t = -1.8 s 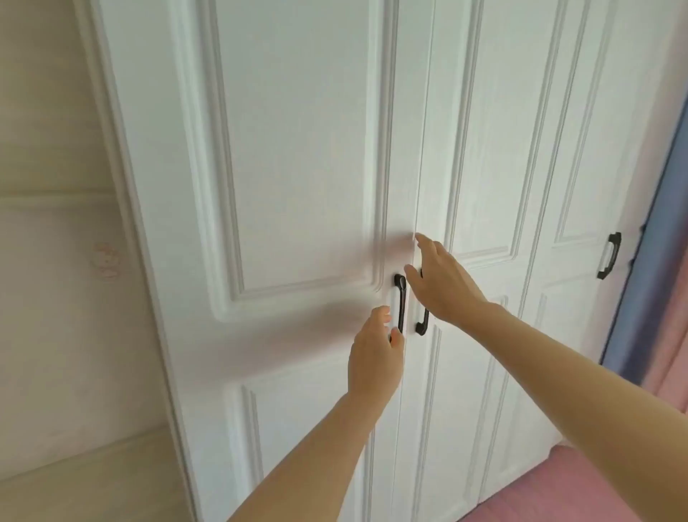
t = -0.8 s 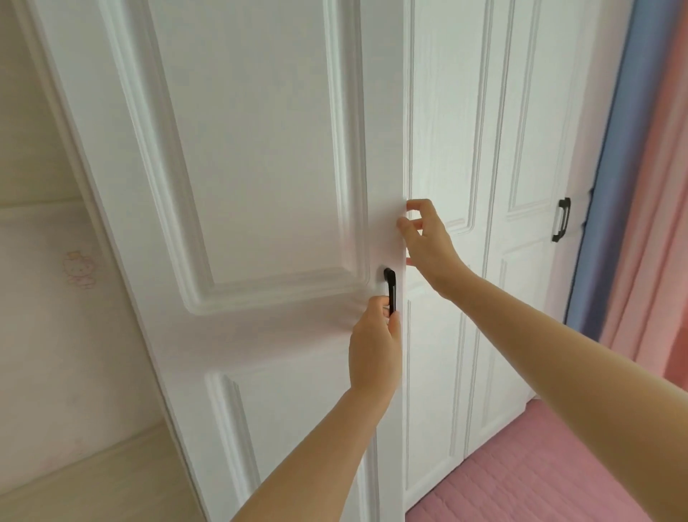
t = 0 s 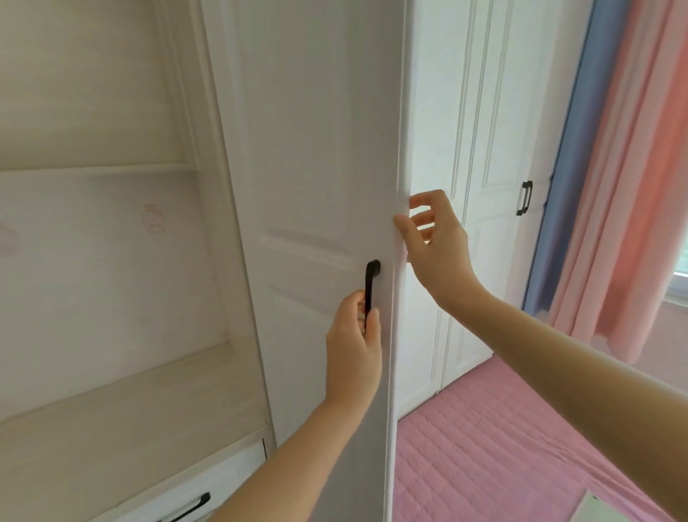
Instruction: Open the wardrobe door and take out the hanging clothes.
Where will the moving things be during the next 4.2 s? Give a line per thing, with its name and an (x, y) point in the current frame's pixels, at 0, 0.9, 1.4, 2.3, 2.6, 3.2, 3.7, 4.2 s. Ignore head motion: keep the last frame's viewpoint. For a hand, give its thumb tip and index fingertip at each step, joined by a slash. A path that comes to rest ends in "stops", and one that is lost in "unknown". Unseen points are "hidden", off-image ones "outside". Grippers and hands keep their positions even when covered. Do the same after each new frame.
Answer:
white wardrobe door: (323, 253) (265, 271) (246, 291) (88, 235) stops
black drawstring pants on blue hanger: hidden hidden (293, 371) (293, 371) (293, 371) (293, 371) (293, 315) (300, 301)
black garment on pink hanger: hidden hidden (333, 380) (333, 380) (333, 380) (333, 380) (325, 267) (327, 258)
left hand: (373, 307)/(370, 292) (271, 357)/(250, 329) (274, 362)/(239, 333) (322, 285)/(317, 266) (295, 251)/(293, 241) (280, 247)/(274, 237) (287, 233)/(282, 237) (285, 218)/(289, 221)
right hand: (402, 213)/(409, 204) (247, 256)/(256, 202) (299, 281)/(293, 242) (366, 259)/(359, 252) (324, 244)/(320, 234) (286, 251)/(291, 232) (310, 246)/(309, 229) (304, 230)/(304, 226)

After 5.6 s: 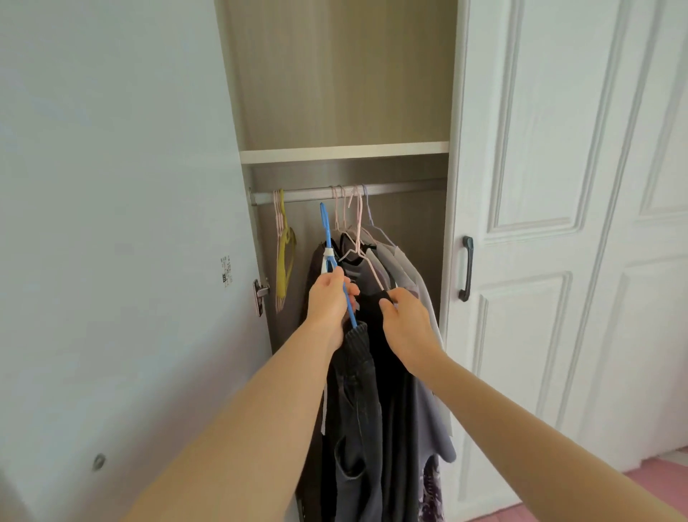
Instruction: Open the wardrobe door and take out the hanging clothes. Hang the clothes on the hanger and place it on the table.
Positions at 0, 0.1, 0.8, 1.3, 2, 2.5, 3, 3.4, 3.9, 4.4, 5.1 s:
black drawstring pants on blue hanger: (357, 425) (361, 437) outside outside outside outside outside outside outside outside outside
black garment on pink hanger: (396, 409) (409, 436) hidden hidden hidden hidden hidden hidden hidden outside outside
left hand: (338, 270)/(350, 279) (342, 277)/(357, 284) (395, 394)/(407, 350) unknown
right hand: (386, 297)/(378, 304) (391, 308)/(384, 318) outside unknown

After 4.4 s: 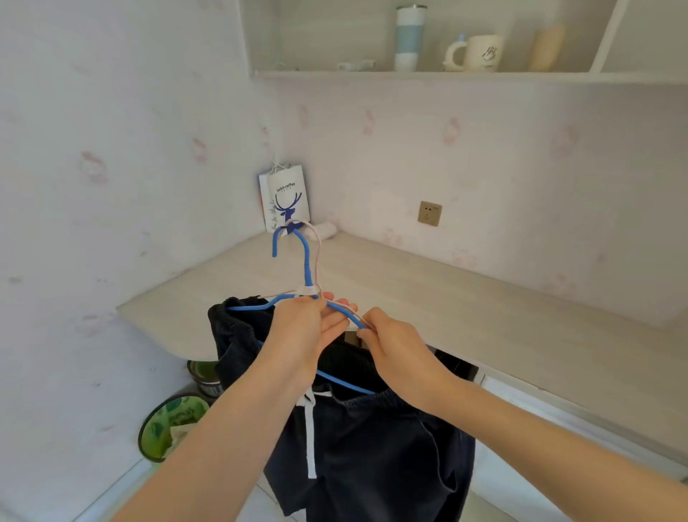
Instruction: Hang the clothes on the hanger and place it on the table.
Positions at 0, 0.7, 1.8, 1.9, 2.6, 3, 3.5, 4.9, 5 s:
black drawstring pants on blue hanger: (355, 447) (304, 320) (243, 286) (244, 284) (260, 247) (270, 269) (279, 293) (276, 304) (275, 303)
black garment on pink hanger: (349, 366) (301, 248) (250, 215) (250, 216) (260, 180) (272, 214) (277, 241) hidden hidden
left hand: (322, 297)/(335, 296) (245, 218)/(253, 219) (192, 205)/(191, 208) (194, 206)/(193, 208) (219, 170)/(218, 174) (239, 207)/(237, 210) (244, 239)/(245, 240) (253, 257)/(249, 251) (255, 262)/(251, 255)
right hand: (359, 326)/(363, 338) (322, 226)/(322, 234) (284, 202)/(285, 201) (285, 202)/(286, 209) (289, 164)/(294, 171) (297, 201)/(299, 206) (297, 231)/(299, 234) (295, 251)/(298, 244) (295, 255)/(298, 247)

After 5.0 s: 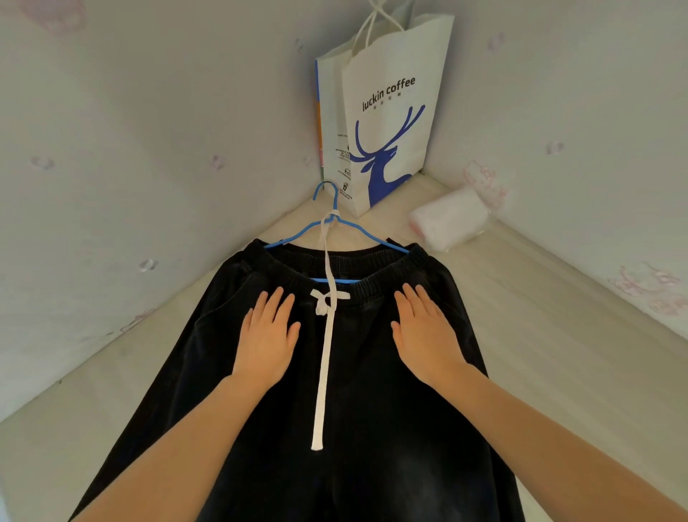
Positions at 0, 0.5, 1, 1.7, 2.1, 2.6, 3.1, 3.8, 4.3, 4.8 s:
black drawstring pants on blue hanger: (333, 409) (313, 440) (313, 440) (313, 440) (313, 440) (313, 440) hidden hidden hidden hidden
left hand: (295, 323)/(287, 293) (287, 488)/(289, 444) outside outside unknown
right hand: (392, 320)/(400, 287) (360, 488)/(374, 440) outside outside unknown

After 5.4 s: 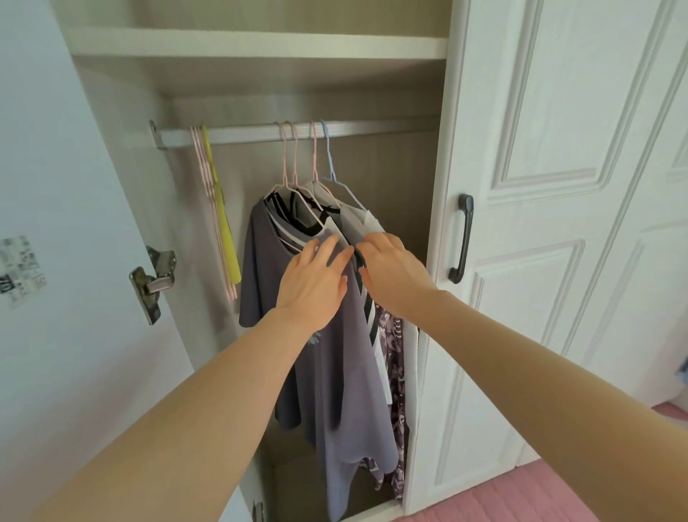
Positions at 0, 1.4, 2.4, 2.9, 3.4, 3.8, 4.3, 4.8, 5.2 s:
purple printed T-shirt on hanger: (328, 361) (290, 339) outside outside hidden hidden hidden hidden hidden
white T-shirt with black stripes on hanger: (373, 328) (326, 312) outside hidden hidden hidden hidden hidden hidden
left hand: (344, 274)/(347, 244) (266, 194)/(275, 191) (287, 320)/(292, 310) outside unknown
right hand: (362, 264)/(359, 248) (311, 201)/(313, 203) (345, 310)/(343, 313) outside unknown

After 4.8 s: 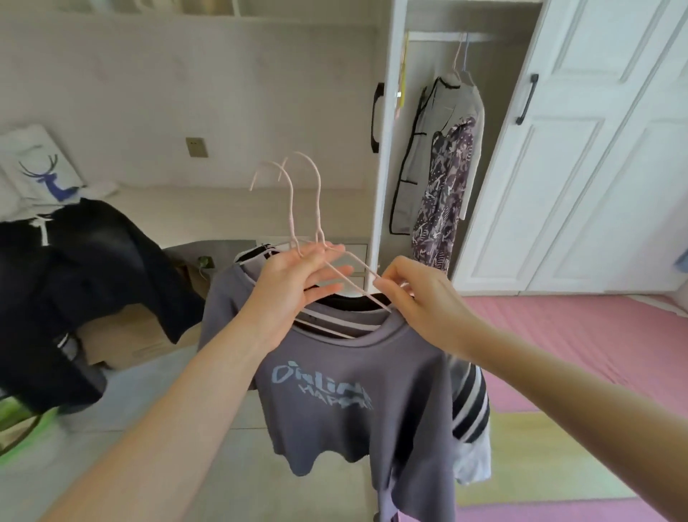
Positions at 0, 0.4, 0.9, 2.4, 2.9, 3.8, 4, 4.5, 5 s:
purple printed T-shirt on hanger: (339, 393) (217, 369) (129, 348) (98, 235) (14, 210) outside outside (31, 221) (47, 242)
white T-shirt with black stripes on hanger: (469, 409) (335, 365) (224, 347) (121, 189) (40, 151) (5, 131) outside (38, 169) (50, 199)
left hand: (323, 247)/(339, 249) (213, 234)/(229, 236) (125, 230)/(145, 225) (14, 199)/(15, 207) outside outside outside outside outside
right hand: (375, 281)/(382, 291) (247, 250)/(259, 261) (174, 261)/(181, 274) (120, 171)/(128, 182) (37, 136)/(51, 146) (24, 126)/(27, 135) (14, 112)/(19, 121) (53, 165)/(56, 173) (67, 193)/(70, 199)

